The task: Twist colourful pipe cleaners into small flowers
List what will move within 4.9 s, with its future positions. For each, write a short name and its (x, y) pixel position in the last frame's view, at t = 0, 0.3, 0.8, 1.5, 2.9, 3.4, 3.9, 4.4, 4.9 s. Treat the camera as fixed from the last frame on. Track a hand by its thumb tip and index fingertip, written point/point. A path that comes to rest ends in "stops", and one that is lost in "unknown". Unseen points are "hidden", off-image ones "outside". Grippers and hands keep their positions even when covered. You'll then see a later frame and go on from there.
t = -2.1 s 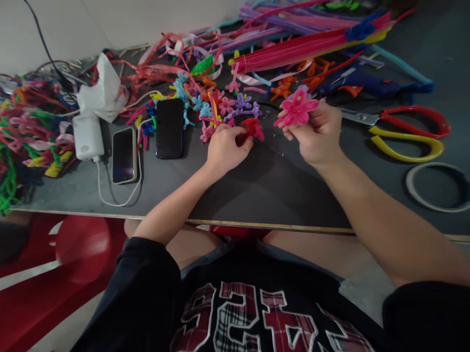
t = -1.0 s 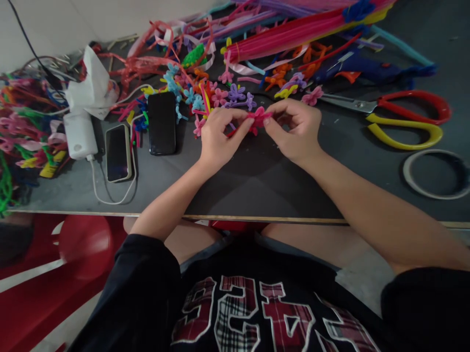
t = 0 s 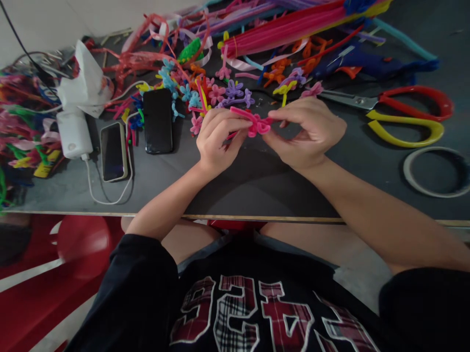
left hand: (245, 130)/(245, 126) (242, 129)/(242, 129) (247, 128)/(248, 120) (250, 118)/(252, 113) (251, 121)/(258, 123) (255, 120)/(253, 134) (256, 123)/(256, 137) (255, 114)/(261, 124) (249, 123)/(255, 134)
right hand: (249, 129)/(257, 119) (244, 141)/(253, 125) (247, 138)/(256, 139) (252, 118)/(252, 121) (254, 122)/(255, 120) (248, 126)/(249, 123) (245, 129)/(249, 134) (254, 118)/(249, 113) (247, 128)/(244, 134)

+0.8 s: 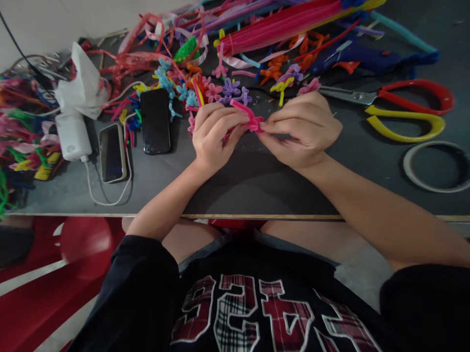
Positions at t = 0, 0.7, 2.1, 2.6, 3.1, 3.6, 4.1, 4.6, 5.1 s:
hot pink pipe cleaner flower: (255, 123) (249, 118) (248, 120) (250, 123) (250, 128) (251, 122) (248, 122) (243, 115) (246, 118)
left hand: (244, 126)/(245, 119) (246, 116)/(249, 111) (248, 119)/(255, 122) (252, 118)/(250, 133) (253, 122)/(254, 135) (252, 113)/(258, 122) (246, 121)/(252, 133) (239, 106)/(245, 113) (251, 110)/(252, 125)
right hand: (244, 137)/(253, 137) (248, 116)/(249, 119) (251, 120)/(252, 118) (244, 125)/(246, 121) (242, 128)/(247, 133) (251, 116)/(245, 111) (244, 126)/(241, 132) (249, 117)/(250, 102) (243, 119)/(248, 115)

